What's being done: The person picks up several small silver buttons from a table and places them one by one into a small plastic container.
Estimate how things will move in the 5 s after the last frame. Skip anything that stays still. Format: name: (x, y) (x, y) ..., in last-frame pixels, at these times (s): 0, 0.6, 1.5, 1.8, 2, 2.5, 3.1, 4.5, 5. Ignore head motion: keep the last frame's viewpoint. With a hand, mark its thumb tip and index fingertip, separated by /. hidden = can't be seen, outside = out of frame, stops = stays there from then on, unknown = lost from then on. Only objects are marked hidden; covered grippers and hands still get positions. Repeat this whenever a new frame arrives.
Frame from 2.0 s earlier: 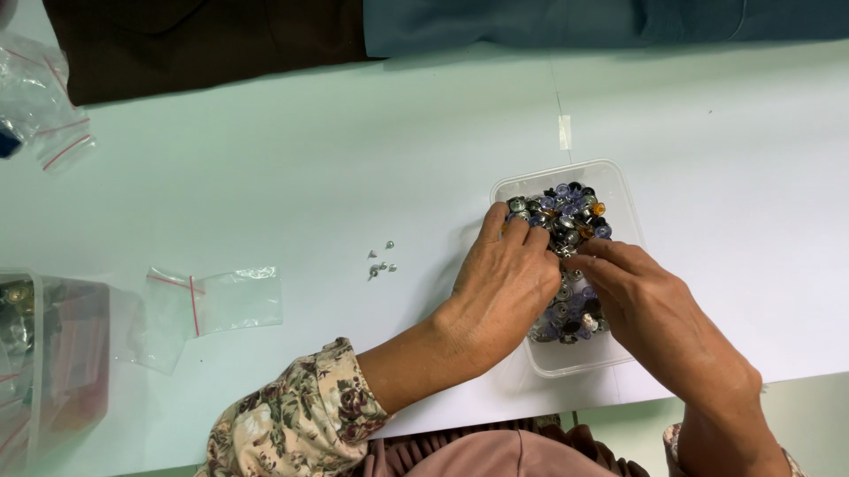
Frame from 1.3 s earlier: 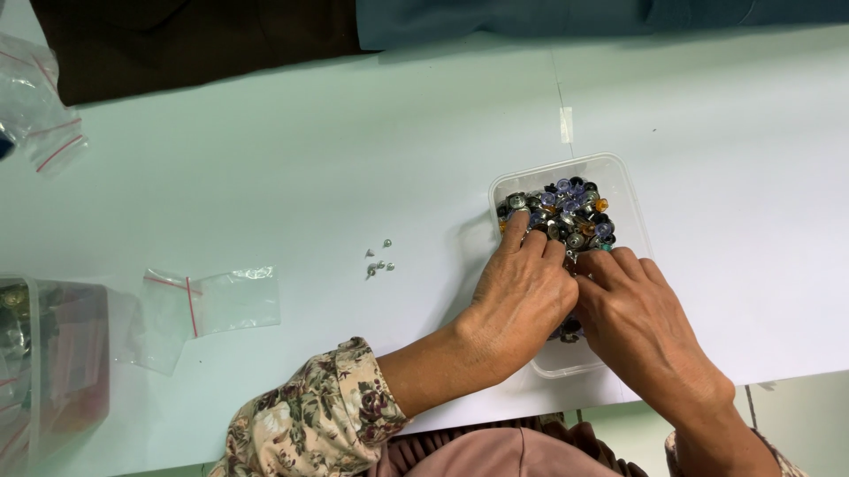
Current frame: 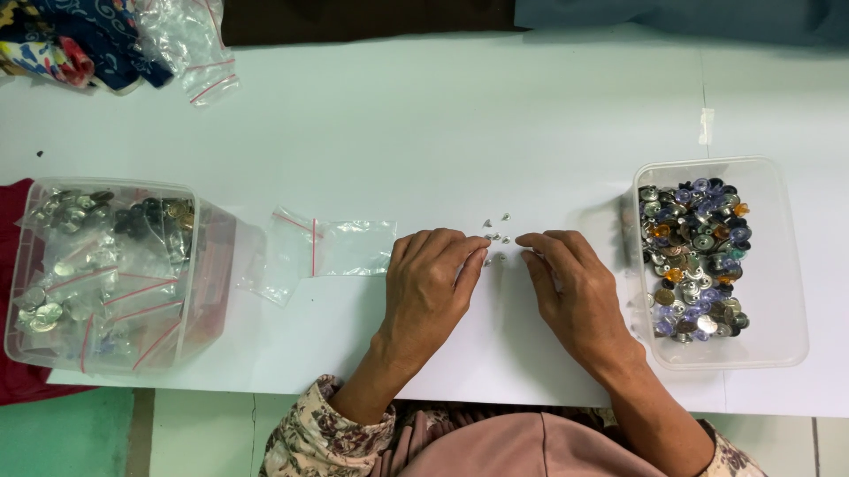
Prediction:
left hand: (484, 252)/(481, 245) (628, 318)/(636, 302) (652, 300)/(648, 301) (648, 301)/(645, 297) (648, 297)/(647, 292) (657, 298)/(659, 293) (486, 301)/(483, 302) (646, 338)/(650, 355) (649, 311)/(646, 310)
right hand: (531, 250)/(523, 239) (667, 346)/(672, 326) (668, 329)/(680, 331) (663, 327)/(679, 330) (655, 326)/(676, 328) (669, 319)/(678, 312) (521, 322)/(517, 312) (676, 354)/(691, 349) (654, 342)/(671, 348)

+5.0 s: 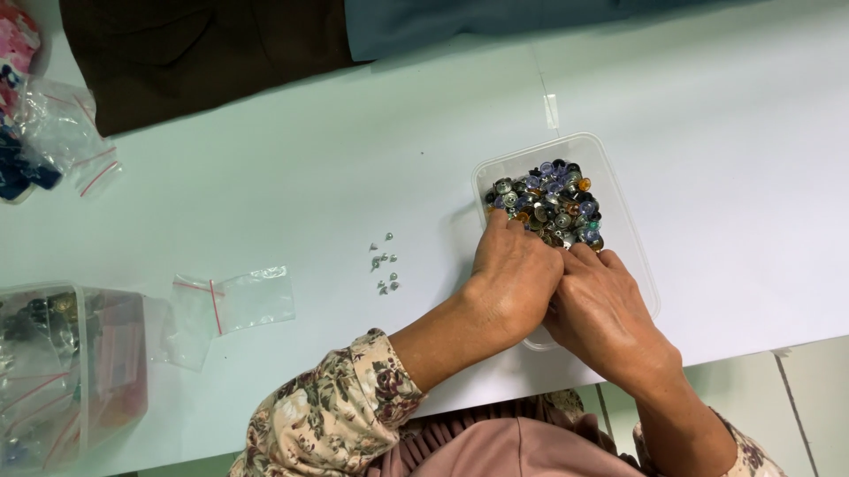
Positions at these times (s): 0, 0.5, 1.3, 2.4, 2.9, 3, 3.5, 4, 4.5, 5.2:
small silver button: hidden hidden (375, 302) (357, 326) stops
left hand: (528, 279)/(527, 279) (534, 273)/(532, 266) (369, 301)/(371, 304) (515, 326)/(521, 323) (503, 319)/(514, 317) (499, 315)/(512, 318) (505, 313)/(520, 314) (528, 310)/(532, 320) (455, 297)/(451, 308) (367, 306)/(368, 298)
right hand: (549, 306)/(562, 308) (543, 293)/(564, 300) (410, 320)/(409, 314) (603, 313)/(565, 302) (598, 300)/(562, 299) (585, 321)/(559, 334) (584, 304)/(594, 322) (588, 297)/(596, 328) (482, 296)/(487, 286) (405, 294)/(399, 290)

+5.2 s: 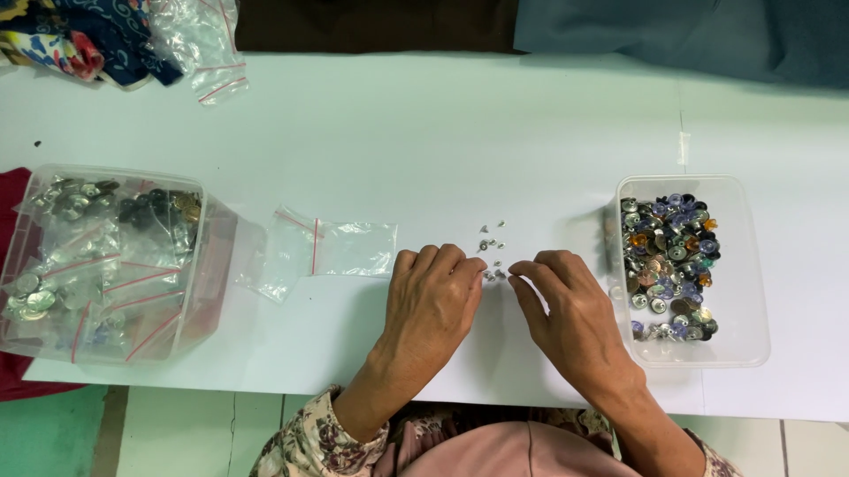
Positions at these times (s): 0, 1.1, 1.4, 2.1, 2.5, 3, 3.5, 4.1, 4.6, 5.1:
left hand: (477, 275)/(478, 268) (649, 366)/(621, 379) (641, 302)/(650, 309) (620, 347)/(628, 359) (625, 338)/(624, 351) (628, 338)/(626, 357) (620, 326)/(620, 334) (468, 284)/(466, 281) (473, 285)/(486, 277) (676, 382)/(635, 358)
right hand: (517, 273)/(514, 268) (665, 342)/(640, 308) (721, 337)/(704, 309) (682, 339)/(682, 358) (687, 330)/(690, 361) (687, 328)/(685, 352) (668, 325)/(678, 325) (502, 284)/(500, 281) (503, 316)/(493, 301) (660, 362)/(677, 382)

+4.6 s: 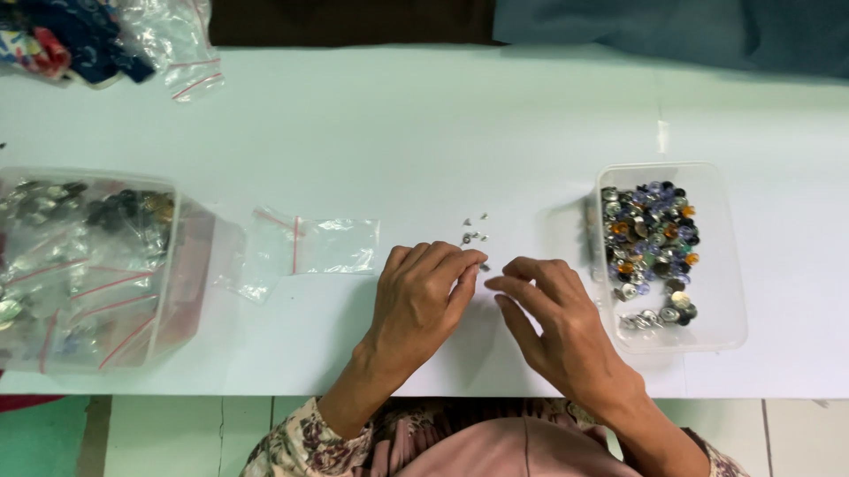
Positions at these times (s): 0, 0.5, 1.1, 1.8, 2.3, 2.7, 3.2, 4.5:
left hand: (470, 268)/(482, 259) (670, 356)/(630, 335) (663, 318)/(624, 307) (617, 306)/(619, 324) (608, 325)/(616, 336) (606, 326)/(617, 337) (619, 327)/(627, 337) (454, 262)/(450, 256)
right hand: (500, 297)/(490, 283) (654, 339)/(671, 358) (684, 318)/(673, 307) (674, 327)/(676, 327) (664, 321)/(661, 340) (662, 326)/(668, 338) (679, 337)/(682, 328) (488, 274)/(480, 269)

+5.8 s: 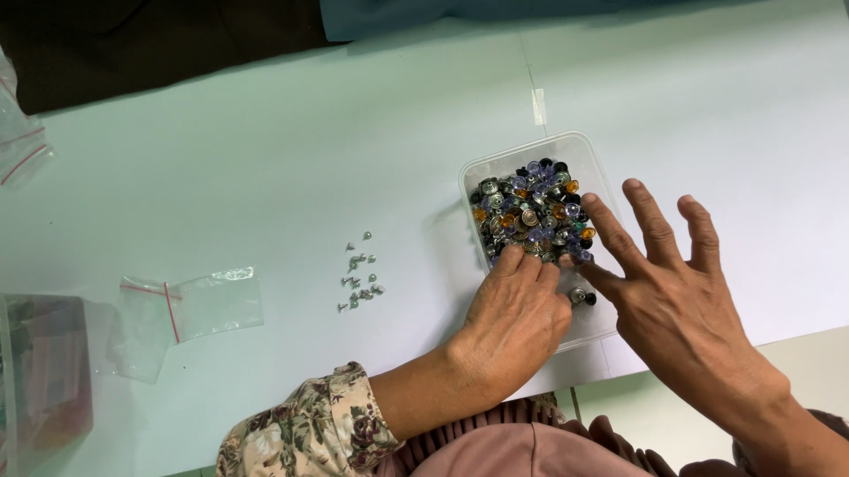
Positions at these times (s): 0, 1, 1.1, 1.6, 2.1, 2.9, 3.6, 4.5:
small clear zip bag with red seal: (215, 303) (215, 303) (215, 303) (215, 303) (215, 303) (215, 303) (215, 303) (247, 312)
left hand: (549, 301)/(539, 318) (534, 284)/(537, 299) (531, 288)/(535, 301) (524, 296)/(530, 306) (530, 306)/(532, 323) (535, 282)/(545, 297) (377, 306)/(373, 311) (300, 396)/(301, 399)
right hand: (647, 289)/(576, 255) (590, 276)/(600, 297) (587, 274)/(602, 296) (577, 282)/(583, 275) (576, 288)/(582, 281) (589, 284)/(595, 278) (395, 315)/(401, 305) (290, 331)/(289, 318)

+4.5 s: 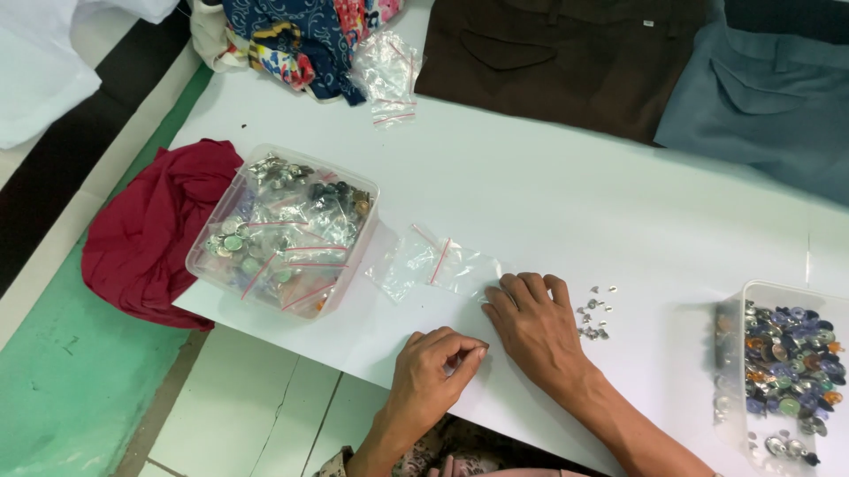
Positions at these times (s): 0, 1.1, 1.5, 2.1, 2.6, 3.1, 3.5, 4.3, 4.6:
small clear zip bag with red seal: (468, 272) (611, 223) (616, 249) (602, 262) (598, 260) (591, 231) (592, 236) stops
left hand: (480, 353)/(479, 357) (591, 223)/(585, 231) (591, 245)/(592, 258) (625, 284)/(628, 228) (623, 283)/(621, 240) (608, 260)/(606, 206) (613, 266)/(612, 208) stops
right hand: (489, 302)/(495, 293) (636, 267)/(642, 246) (613, 281)/(621, 259) (607, 282)/(613, 279) (629, 283)/(622, 252) (610, 278)/(612, 266) (593, 282)/(592, 278) (627, 270)/(621, 260) (612, 270)/(613, 264)

